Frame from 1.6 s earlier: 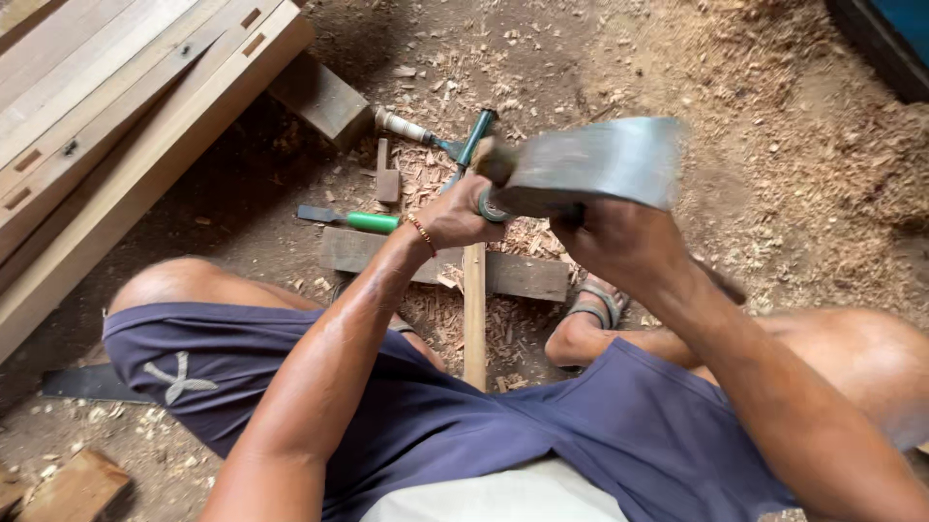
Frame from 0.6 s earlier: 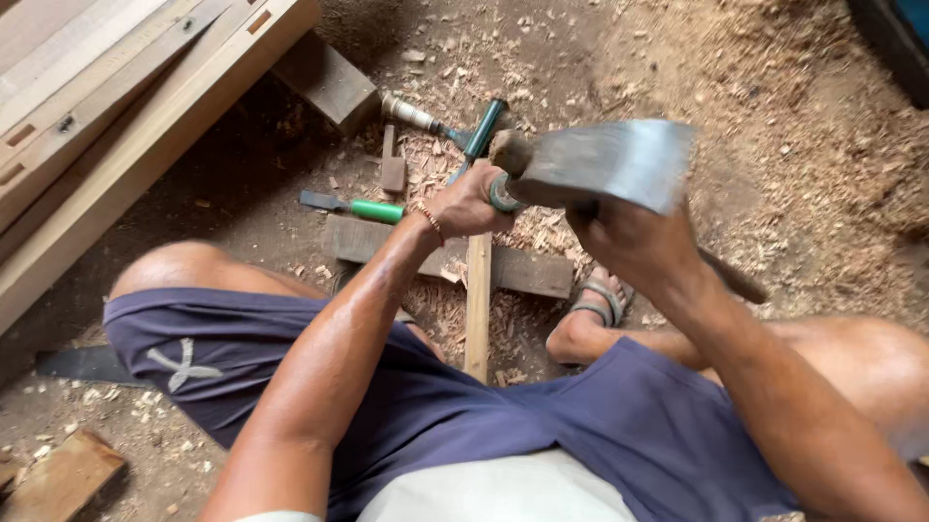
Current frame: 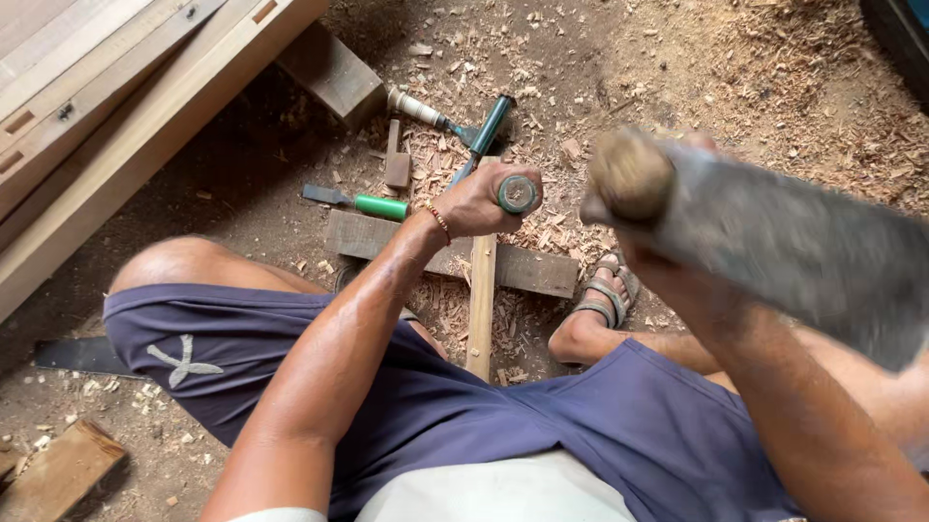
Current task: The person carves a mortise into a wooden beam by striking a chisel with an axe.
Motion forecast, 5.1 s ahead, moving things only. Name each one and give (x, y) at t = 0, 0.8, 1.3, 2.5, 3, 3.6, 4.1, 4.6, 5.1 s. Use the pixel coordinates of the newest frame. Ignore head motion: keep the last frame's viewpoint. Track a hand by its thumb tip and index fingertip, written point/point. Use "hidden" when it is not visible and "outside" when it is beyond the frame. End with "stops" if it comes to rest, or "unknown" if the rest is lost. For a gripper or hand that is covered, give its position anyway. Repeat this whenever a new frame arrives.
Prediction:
axe with broad steel head and wooden handle: (740, 232) (662, 184) (665, 226) (656, 238) (655, 249) (675, 235) (686, 203) (748, 232) (628, 203)
chisel with bright green handle: (514, 194) (516, 185) (512, 162) (541, 183) (558, 192) (556, 200) (524, 194) (537, 197) (513, 199)
left hand: (521, 221)/(528, 210) (527, 209)/(529, 199) (517, 193)/(531, 172) (542, 214)/(562, 182) (546, 220)/(576, 182) (537, 232)/(578, 189) (520, 229)/(556, 181) (525, 230)/(551, 201) (520, 222)/(533, 198)
right hand: (607, 210)/(613, 204) (588, 200)/(585, 190) (639, 199)/(612, 199) (565, 227)/(563, 228) (561, 235)/(564, 234) (575, 227)/(583, 236) (610, 212)/(622, 191) (604, 220)/(600, 204) (589, 206)/(584, 195)

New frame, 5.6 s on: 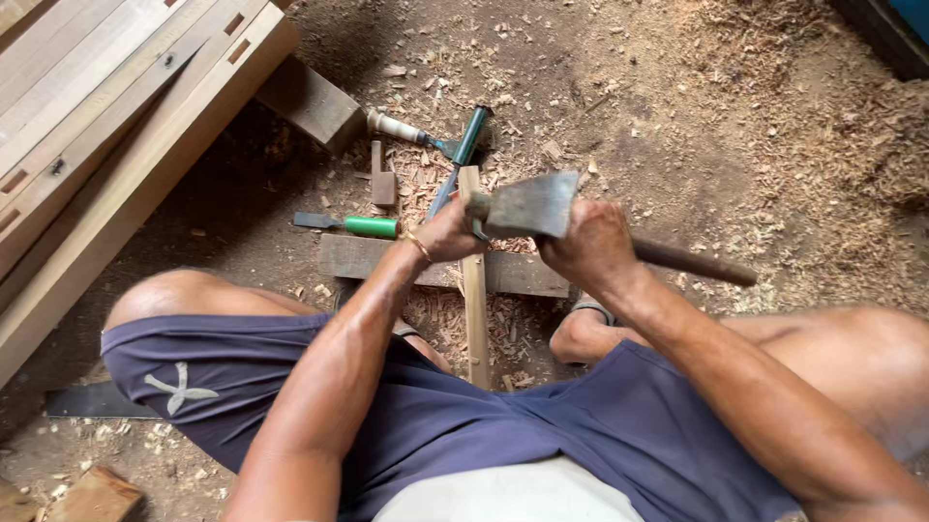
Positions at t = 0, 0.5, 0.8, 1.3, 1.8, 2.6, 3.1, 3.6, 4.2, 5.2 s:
axe with broad steel head and wooden handle: (534, 207) (624, 258) (616, 242) (641, 227) (632, 218) (636, 152) (550, 93) (582, 144) (604, 220) (617, 225)
chisel with bright green handle: (491, 189) (483, 174) (477, 158) (431, 180) (428, 188) (433, 181) (454, 187) (471, 197) hidden (431, 144)
left hand: (503, 235)/(512, 220) (500, 196)/(501, 172) (511, 185)/(508, 162) (427, 176)/(407, 154) (419, 191)/(399, 166) (458, 199)/(446, 176) (489, 195)/(475, 183) (492, 213)/(495, 195) (515, 205)/(506, 177) (474, 155)/(462, 134)
right hand: (552, 205)/(560, 214) (530, 259)/(550, 256) (525, 262)/(538, 259) (548, 248)/(559, 256) (539, 251)/(556, 252) (529, 214)/(532, 194) (527, 179)/(530, 167) (558, 210)/(557, 212) (557, 199)/(543, 183) (547, 213)/(558, 219)

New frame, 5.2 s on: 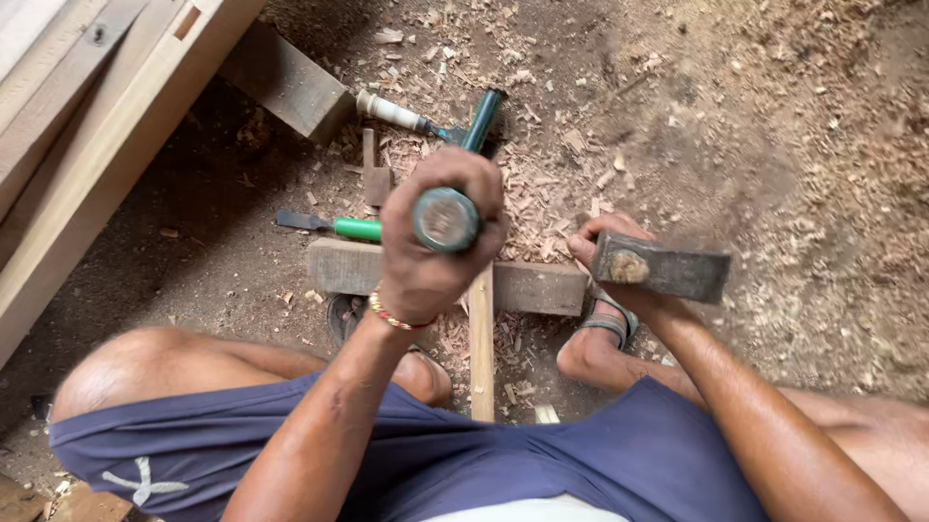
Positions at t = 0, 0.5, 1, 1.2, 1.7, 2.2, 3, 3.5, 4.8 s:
axe with broad steel head and wooden handle: (656, 270) (684, 246) (685, 238) (691, 239) (684, 235) (699, 227) (560, 292) (622, 322) (726, 271)
chisel with bright green handle: (446, 220) (394, 163) (413, 232) (415, 271) (418, 305) (463, 320) (487, 326) (500, 329) (448, 148)
left hand: (500, 231)/(487, 213) (455, 214)/(436, 158) (444, 238)/(431, 205) (444, 245)/(429, 211) (449, 248)/(434, 217) (508, 274)/(503, 247) (531, 277)/(521, 242) (532, 257)/(520, 234) (473, 182)/(457, 172)
right hand: (574, 247)/(585, 252) (604, 226)/(602, 228) (604, 225)/(601, 227) (608, 224)/(606, 226) (599, 225)/(603, 223) (583, 236)/(599, 228) (579, 321)/(565, 308) (558, 299)/(580, 287) (648, 231)/(652, 225)

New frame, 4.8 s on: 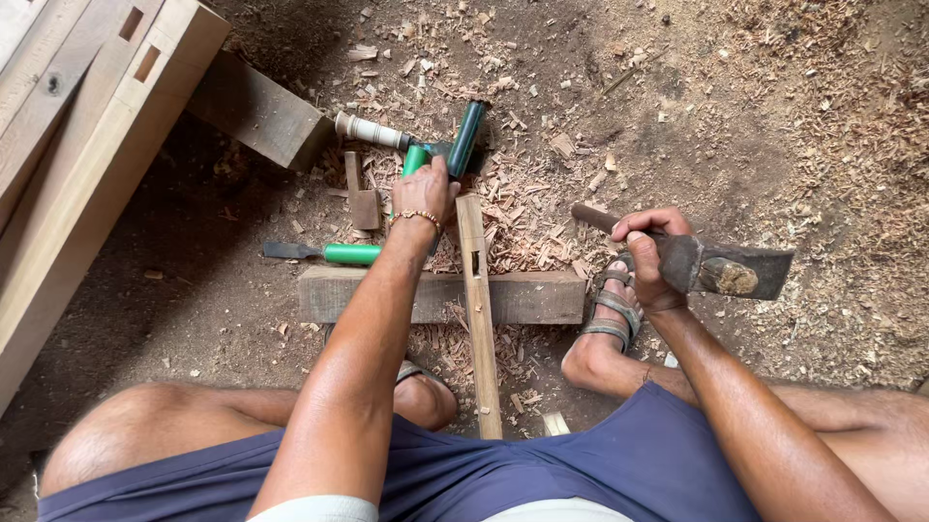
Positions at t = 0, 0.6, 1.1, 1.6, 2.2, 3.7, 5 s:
axe with broad steel head and wooden handle: (711, 268) (726, 266) (735, 305) (648, 399) (660, 379) (662, 376) (645, 343)
chisel with bright green handle: (415, 162) (372, 264) stops
long chisel with dark green handle: (463, 151) (434, 155) (498, 275) (506, 321) (557, 313) (540, 293) (505, 314)
left hand: (453, 184)/(435, 175) (435, 171)/(439, 166) (536, 334)/(516, 250) (533, 370)/(550, 329) (549, 353)/(592, 303) (533, 342)/(580, 287) (512, 346)/(544, 310)
right hand: (630, 230)/(634, 223) (644, 236)/(648, 229) (614, 283)/(623, 285) (551, 378)/(556, 363) (553, 359)/(557, 348) (553, 356)/(557, 352) (589, 340)/(598, 331)

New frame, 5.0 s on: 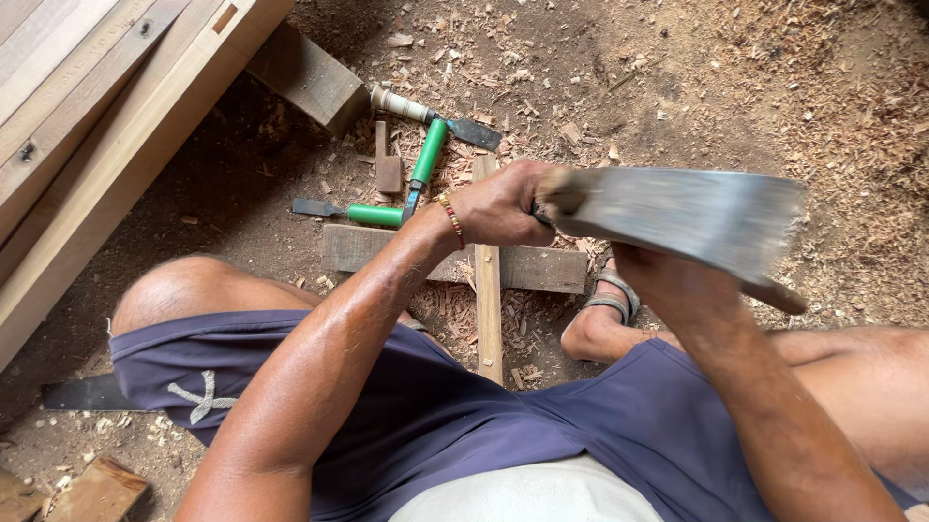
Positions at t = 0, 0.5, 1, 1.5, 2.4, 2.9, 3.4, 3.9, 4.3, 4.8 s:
axe with broad steel head and wooden handle: (668, 215) (680, 229) (653, 245) (600, 224) (791, 260) (750, 218) (750, 250) (610, 213) (607, 218) (561, 199)
long chisel with dark green handle: (543, 209) (538, 211) hidden hidden (563, 191) (546, 195) (542, 201) hidden hidden hidden
left hand: (548, 237)/(576, 207) (536, 240)/(570, 207) (541, 245)/(568, 208) (552, 242)/(577, 201) (568, 228)/(591, 197) (550, 232)/(570, 203) (542, 240)/(566, 200) (544, 242)/(570, 200) (543, 236)/(562, 204) (519, 228)/(530, 214)
right hand: (619, 220)/(627, 209) (612, 214)/(617, 195) (593, 223)/(599, 215) (582, 227)/(592, 226) (632, 221)/(691, 191) (612, 230)/(641, 213) (609, 244)/(637, 215) (589, 213)/(586, 186) (570, 221)/(569, 192) (572, 212)/(571, 193)

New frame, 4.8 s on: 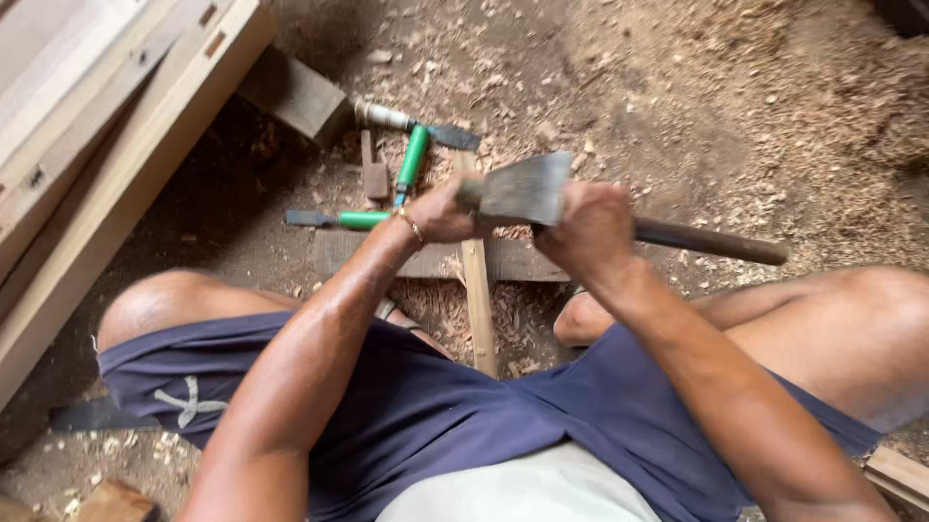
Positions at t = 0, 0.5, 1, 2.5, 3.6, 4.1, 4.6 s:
axe with broad steel head and wooden handle: (530, 194) (795, 128) (752, 105) (522, 193) (511, 208) (529, 211) (529, 197)
long chisel with dark green handle: hidden (502, 138) (500, 145) hidden hidden hidden (473, 175)
left hand: (498, 227)/(507, 213) (547, 169)/(529, 145) (543, 172)/(529, 148) (504, 227)/(519, 189) (491, 240)/(506, 185) (509, 237)/(533, 206) (495, 211)/(512, 173)
right hand: (541, 205)/(538, 188) (666, 148)/(708, 88) (664, 132)/(706, 98) (514, 190)/(541, 178) (537, 170)/(537, 167) (525, 170)/(537, 164) (529, 192)/(545, 181)

